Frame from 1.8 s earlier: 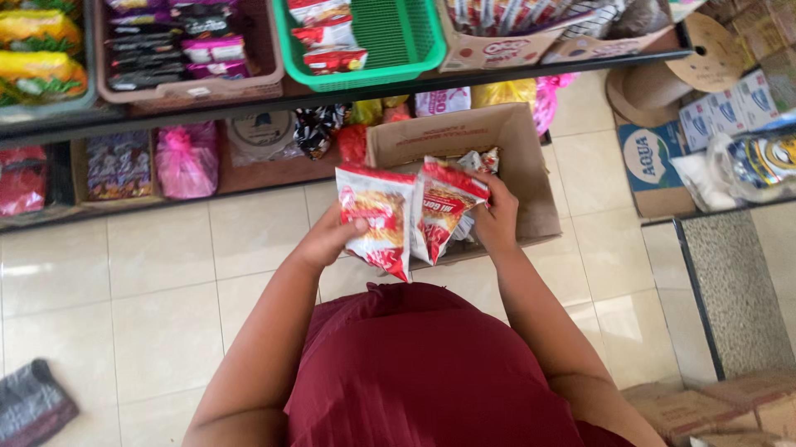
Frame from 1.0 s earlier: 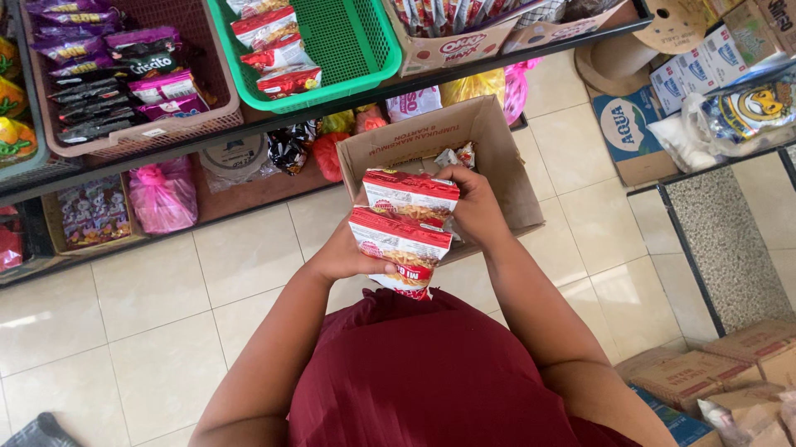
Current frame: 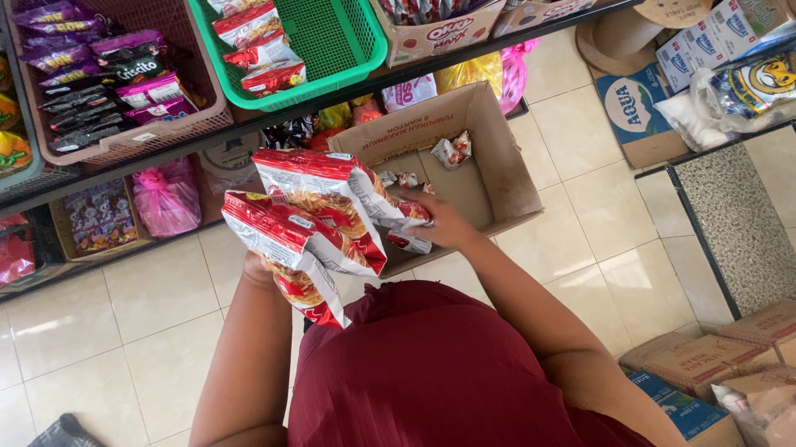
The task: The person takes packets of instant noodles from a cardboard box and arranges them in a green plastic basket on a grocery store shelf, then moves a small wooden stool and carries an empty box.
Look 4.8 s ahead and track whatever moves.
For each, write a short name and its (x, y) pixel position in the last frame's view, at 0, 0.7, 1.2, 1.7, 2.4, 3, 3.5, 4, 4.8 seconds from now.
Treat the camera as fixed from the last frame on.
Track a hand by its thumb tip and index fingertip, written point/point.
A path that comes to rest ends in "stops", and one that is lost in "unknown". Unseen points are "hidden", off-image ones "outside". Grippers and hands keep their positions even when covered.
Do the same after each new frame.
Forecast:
strip of large red-and-white noodle packets: (317, 226) (368, 211) (401, 240) (371, 257) (361, 264) (363, 244) (372, 249) stops
left hand: (270, 253)/(307, 164) (330, 251)/(347, 214) (387, 316)/(368, 216) (282, 207)/(337, 181) (302, 181)/(365, 178) (307, 184)/(376, 189) (339, 191)/(345, 167) (333, 177)/(383, 174) (337, 165)/(364, 159)
right hand: (411, 232)/(406, 196) (432, 187)/(418, 158) (442, 248)/(425, 182) (424, 247)/(413, 189) (417, 260)/(414, 213) (427, 183)/(423, 170) (419, 193)/(410, 172) (415, 201)/(407, 175) (421, 200)/(413, 172)

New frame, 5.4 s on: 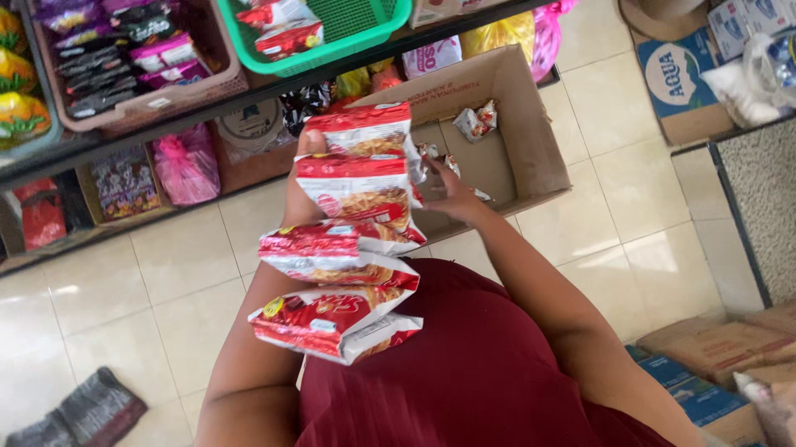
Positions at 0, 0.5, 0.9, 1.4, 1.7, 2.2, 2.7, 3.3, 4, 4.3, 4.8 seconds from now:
strip of large red-and-white noodle packets: (348, 230) (347, 233) (371, 205) (384, 213) (366, 218) (328, 201) (254, 165) (362, 41) outside outside outside
left hand: (306, 131)/(358, 121) (323, 125)/(389, 132) (351, 125)/(400, 137) (367, 131)/(365, 100) (357, 135)/(378, 113) (323, 111)/(354, 89) (281, 93)/(296, 77) outside outside outside outside
right hand: (421, 206)/(425, 157) (435, 149)/(432, 142) (453, 102)/(443, 97) (447, 118)/(434, 107) (444, 120)/(427, 112) (365, 343)/(354, 209) (284, 236)/(280, 158) (417, 184)/(437, 160) outside outside outside

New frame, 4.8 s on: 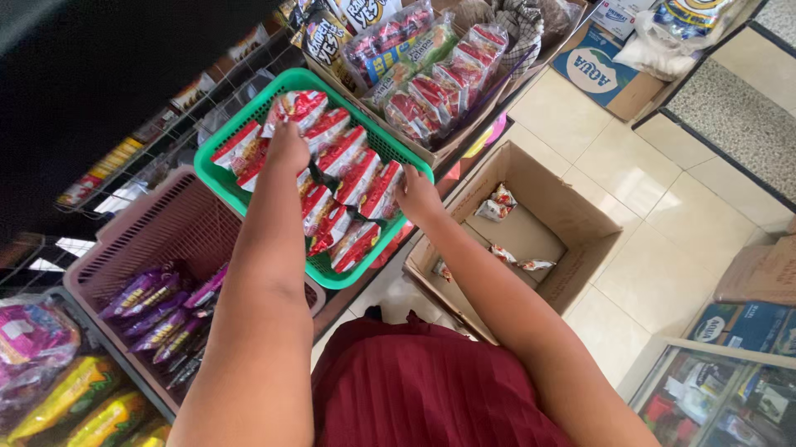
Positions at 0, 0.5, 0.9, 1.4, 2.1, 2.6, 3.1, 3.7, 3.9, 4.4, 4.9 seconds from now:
strip of large red-and-white noodle packets: (341, 154) (334, 161) (343, 176) (343, 176) (343, 176) (428, 247) (425, 250) (422, 251) (422, 251) (412, 249) (397, 246)
green plastic basket: (316, 178) (306, 187) (314, 188) (326, 216) (380, 278) (399, 277) (399, 283) stops
left hand: (305, 137)/(296, 129) (298, 152)/(285, 136) (317, 200)/(304, 167) (295, 293)/(270, 264) (326, 282)/(311, 251) (360, 208)/(347, 216) (379, 220)/(363, 189) (302, 273)/(284, 250) (300, 288)/(289, 267) (303, 292)/(291, 274) (304, 292)/(292, 277)
right hand: (397, 188)/(405, 167) (394, 197)/(403, 172) (400, 230)/(415, 219) (405, 256)/(400, 251) (498, 303)/(492, 298) (507, 311)/(505, 303) (500, 311)/(504, 304) (504, 313)/(509, 302) (506, 311)/(521, 283) (492, 274)/(496, 262) (447, 262)/(469, 239)

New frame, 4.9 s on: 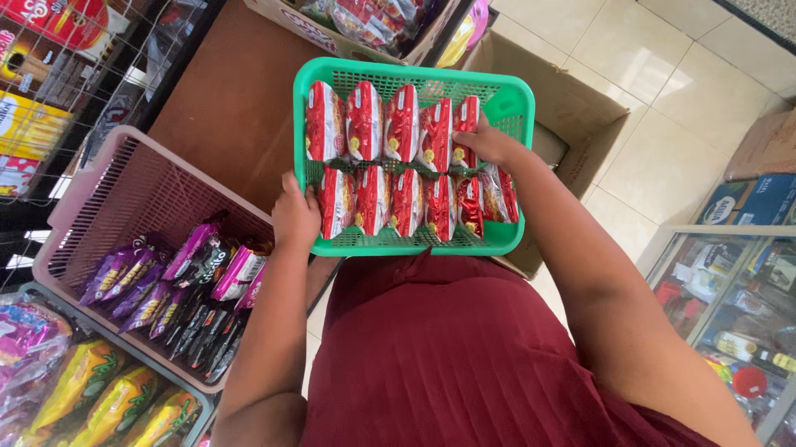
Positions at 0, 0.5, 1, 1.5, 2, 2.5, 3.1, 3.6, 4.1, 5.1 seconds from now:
strip of large red-and-white noodle packets: (398, 124) (395, 118) (410, 124) (410, 124) (410, 124) (410, 124) (399, 123) (388, 85) stops
green plastic basket: (412, 159) (397, 154) (400, 153) (404, 154) (397, 159) (400, 157) (400, 157) (395, 154) (400, 153) (380, 157)
left hand: (308, 187)/(293, 173) (293, 183)/(278, 171) (295, 180)/(280, 165) (290, 173)/(284, 166) (287, 177)/(282, 163) (288, 177)/(283, 165) (283, 170)/(274, 161) (281, 168)/(275, 160) (280, 163)/(277, 159) (311, 201)/(285, 172)
right hand: (453, 135)/(472, 110) (475, 130)/(505, 111) (492, 197)/(513, 163) (466, 219)/(486, 183) (477, 216)/(491, 184) (502, 157)/(500, 140) (461, 149)/(470, 128) (477, 162)/(468, 144) (512, 177)/(521, 147) (465, 232)/(462, 206)

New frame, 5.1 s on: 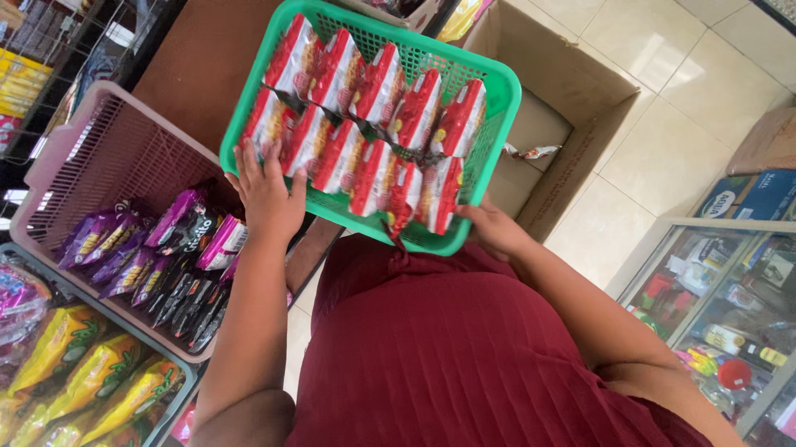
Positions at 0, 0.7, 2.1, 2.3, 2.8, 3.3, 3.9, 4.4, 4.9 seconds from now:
green plastic basket: (371, 124) (282, 73) (301, 84) stops
strip of small red-and-white noodle packets: (529, 153) (529, 153) (534, 168) (534, 157) (505, 162) (539, 150) (545, 145) (506, 150) (515, 149)
left hand: (301, 171)/(274, 141) (341, 192)/(318, 145) (497, 203)/(500, 185) (497, 191)/(503, 172) (484, 184)/(474, 160) (474, 209)/(474, 182) (465, 195)/(470, 181) (452, 176)/(452, 149) (468, 193)/(463, 126)
right hand: (459, 209)/(457, 182) (395, 186)/(386, 164) (553, 160)/(543, 159) (558, 167)/(600, 127) (491, 187)/(499, 147) (552, 129)/(559, 107) (552, 126)/(569, 92) (510, 161)/(523, 125) (489, 210)/(511, 150)

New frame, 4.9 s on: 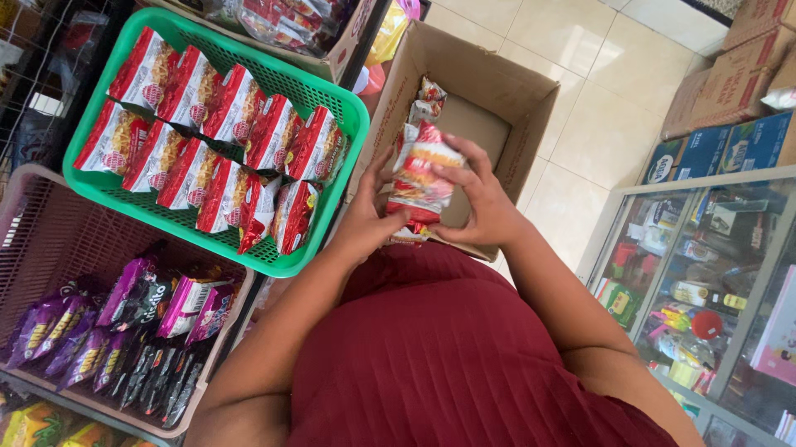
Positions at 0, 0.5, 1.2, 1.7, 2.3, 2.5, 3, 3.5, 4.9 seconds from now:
strip of large red-and-white noodle packets: (231, 107) (231, 107) (231, 107) (231, 107) (231, 107) (231, 107) (231, 107) (236, 80) (199, 84)
strip of small red-and-white noodle packets: (420, 180) (434, 179) (427, 189) (421, 202) (406, 213) (406, 218) (419, 213) (432, 187) (299, 134)
left hand: (409, 215)/(391, 151) (419, 210)/(387, 146) (437, 229)/(390, 155) (432, 239)/(388, 152) (419, 248)/(384, 181) (416, 256)/(387, 194) (371, 177)/(336, 135) (316, 120)/(299, 93) (282, 128)/(284, 115)
right hand: (432, 228)/(435, 171) (429, 212)/(457, 128) (433, 219)/(431, 150) (435, 233)/(415, 124) (417, 260)/(368, 182) (419, 261)/(364, 189) (433, 239)/(408, 198) (442, 208)/(428, 165) (315, 161)/(295, 106)

